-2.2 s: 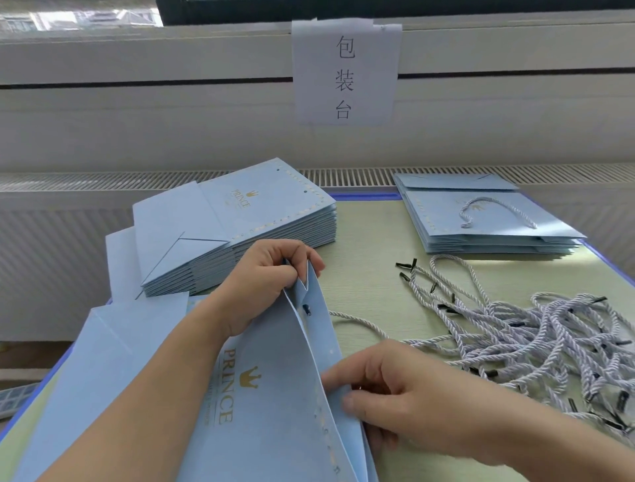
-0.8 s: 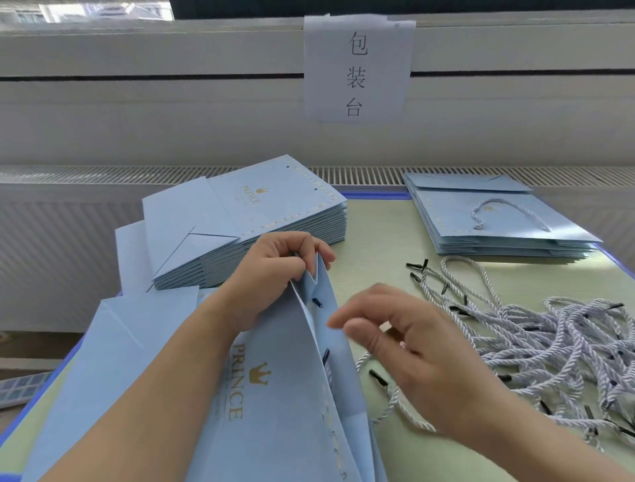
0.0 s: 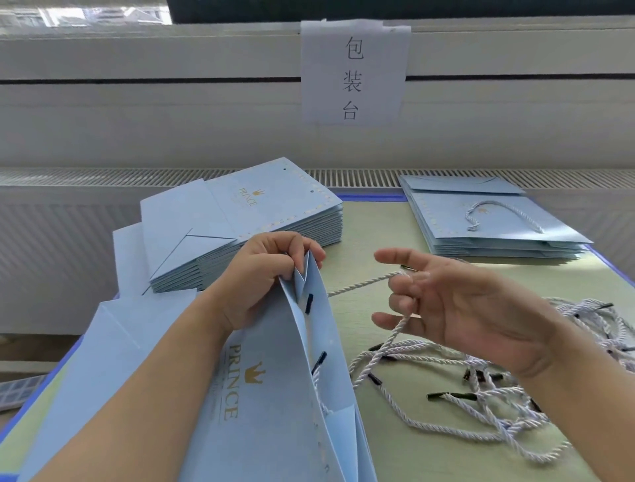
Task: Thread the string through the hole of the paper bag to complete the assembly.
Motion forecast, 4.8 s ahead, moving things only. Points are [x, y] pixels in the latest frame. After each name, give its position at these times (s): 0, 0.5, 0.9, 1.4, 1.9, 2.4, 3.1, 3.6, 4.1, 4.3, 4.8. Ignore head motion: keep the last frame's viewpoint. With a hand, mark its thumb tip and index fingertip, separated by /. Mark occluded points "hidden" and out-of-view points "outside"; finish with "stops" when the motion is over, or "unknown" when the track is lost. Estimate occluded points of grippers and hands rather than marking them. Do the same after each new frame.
light blue paper bag: [218, 393] [216, 394] [211, 388] [150, 338] [254, 386] [240, 419] [221, 404] stops
white rope handle with black tips: [405, 293] [417, 299] [410, 301] [438, 281] [481, 250] [357, 317] stops
white rope handle with black tips: hidden hidden hidden hidden hidden hidden [377, 380] [400, 346] [414, 360] [416, 360] [406, 361]
left hand: [291, 282]/[295, 279] [289, 285]/[296, 283] [350, 289]/[338, 255] [443, 153]/[400, 89] outside/[494, 468] [396, 275]/[351, 295] [321, 299]/[362, 288] [330, 304]/[360, 293] [332, 300]/[355, 286] [327, 300]/[350, 286] [327, 300]/[353, 284]
right hand: [420, 294]/[372, 255] [389, 289]/[385, 277] [371, 296]/[371, 290] [349, 325]/[345, 333] [412, 298]/[381, 266] [376, 343]/[341, 325] [368, 369]/[372, 368] [371, 327]/[359, 334] [349, 317]/[355, 344] [342, 317]/[348, 344] [343, 331]/[326, 318]

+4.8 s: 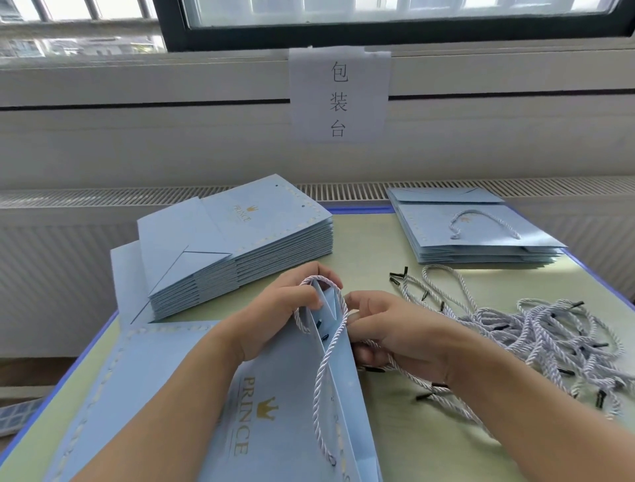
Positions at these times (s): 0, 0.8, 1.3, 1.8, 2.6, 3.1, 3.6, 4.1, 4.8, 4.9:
white rope handle with black tips: [395, 364] [358, 345] [364, 337] [379, 328] [459, 244] [384, 331] [397, 330] [383, 343] [395, 353] [397, 354]
left hand: [319, 309]/[343, 293] [315, 309]/[343, 296] [316, 307]/[342, 291] [310, 307]/[343, 295] [311, 309]/[340, 296] [299, 301]/[326, 285] [299, 300]/[325, 283] [299, 296]/[323, 282] [308, 303]/[329, 290] [309, 305]/[329, 290]
right hand: [335, 338]/[319, 326] [328, 343]/[303, 342] [319, 356]/[316, 354] [366, 316]/[364, 314] [588, 179]/[571, 161] [369, 355]/[374, 353] [360, 415]/[339, 422] [329, 435]/[316, 423] [335, 424]/[323, 449] [333, 429]/[324, 450]

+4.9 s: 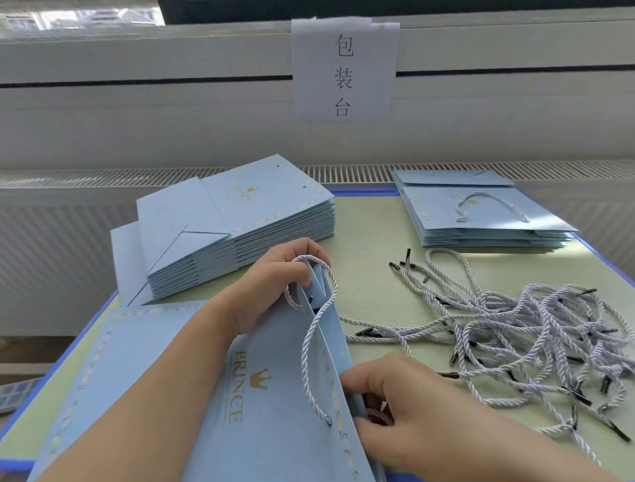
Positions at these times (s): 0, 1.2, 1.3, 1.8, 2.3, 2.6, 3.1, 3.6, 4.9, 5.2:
light blue paper bag: [213, 388] [215, 388] [213, 388] [210, 391] [211, 389] [213, 390] [213, 390] [214, 388] [232, 381] [265, 371]
white rope handle with black tips: [397, 336] [397, 339] [396, 337] [374, 324] [400, 338] [371, 325] [386, 354] [403, 298] hidden hidden
left hand: [308, 286]/[329, 271] [300, 283]/[322, 266] [300, 282]/[321, 265] [302, 283]/[324, 268] [305, 281]/[328, 270] [310, 282]/[333, 272] [293, 279]/[319, 260] [293, 284]/[317, 260] [354, 236]/[352, 243] [378, 249]/[373, 238]
right hand: [329, 409]/[320, 429] [326, 391]/[321, 394] [326, 396]/[329, 410] [350, 403]/[340, 407] [341, 396]/[339, 405] [342, 370]/[335, 384] [372, 290]/[344, 267] [393, 297]/[354, 261] [328, 320]/[325, 323] [357, 300]/[344, 307]

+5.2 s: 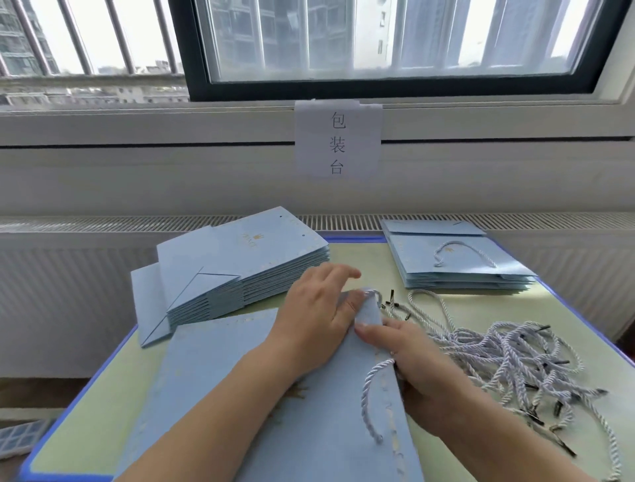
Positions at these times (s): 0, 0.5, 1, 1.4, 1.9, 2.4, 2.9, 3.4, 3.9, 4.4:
light blue paper bag: [268, 393] [412, 235] [421, 228] [457, 182] [461, 210] [445, 238] [449, 244] stops
white rope handle with black tips: hidden [416, 239] [496, 302] [496, 302] [516, 236] [460, 204] [453, 230] [456, 236] stops
left hand: [362, 289]/[359, 280] [360, 172]/[426, 213] [368, 239]/[377, 224] [408, 189]/[410, 181] [421, 216]/[420, 213] [415, 240]/[404, 228] [416, 249]/[408, 234] [451, 255]/[437, 243] [427, 232]/[414, 213] [301, 272]/[281, 233]
right hand: [345, 332]/[334, 337] [398, 255]/[394, 231] [501, 226]/[503, 210] [576, 209]/[529, 153] [515, 210]/[506, 211] [453, 213]/[453, 215] [445, 218]/[447, 216] [452, 246]/[472, 235] [451, 229]/[456, 224] [371, 248]/[371, 257]

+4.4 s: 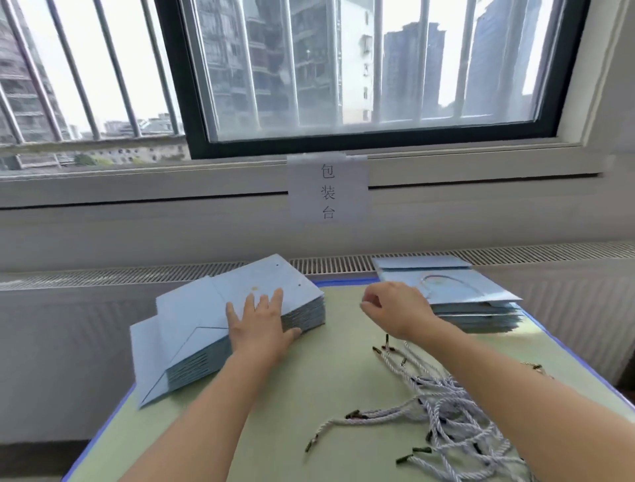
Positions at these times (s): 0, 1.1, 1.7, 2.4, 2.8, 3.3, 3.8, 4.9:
light blue paper bag: [236, 301] [246, 362] [230, 458] [243, 472] stops
white rope handle with black tips: hidden hidden hidden [383, 376] [388, 406] [371, 411] [369, 415] [349, 392]
left hand: [297, 320]/[276, 282] [340, 275]/[316, 250] [343, 350]/[340, 354] [323, 363]/[343, 349] [322, 370]/[342, 359] [320, 372]/[338, 359] [319, 371]/[338, 358] [313, 371]/[326, 354]
right hand: [362, 295]/[364, 302] [332, 380]/[328, 355] [343, 407]/[324, 397] [360, 357]/[353, 372] [357, 381]/[350, 378] [332, 384]/[330, 394] [333, 395]/[334, 384] [316, 398]/[313, 402]

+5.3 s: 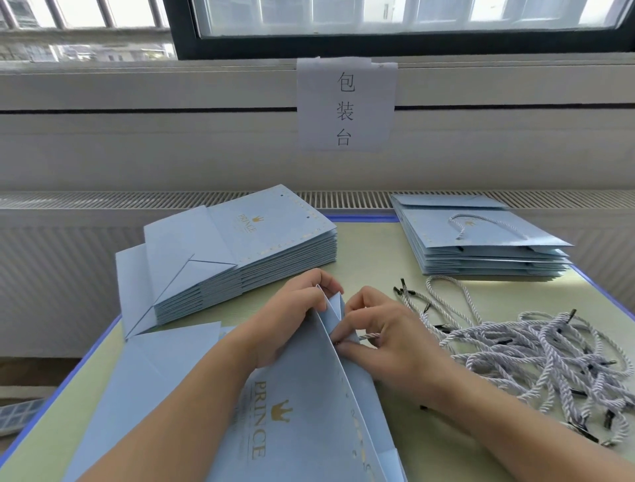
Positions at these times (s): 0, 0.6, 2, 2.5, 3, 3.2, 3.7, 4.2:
white rope handle with black tips: [369, 338] [374, 357] [369, 342] [368, 339] [386, 331] [410, 301] [452, 255] [469, 349]
right hand: [326, 345]/[321, 346] [348, 320]/[349, 324] [342, 340]/[314, 338] [332, 343]/[335, 352] [371, 320]/[369, 321] [413, 292]/[406, 282] [581, 181]/[556, 165] [492, 273]/[474, 275]

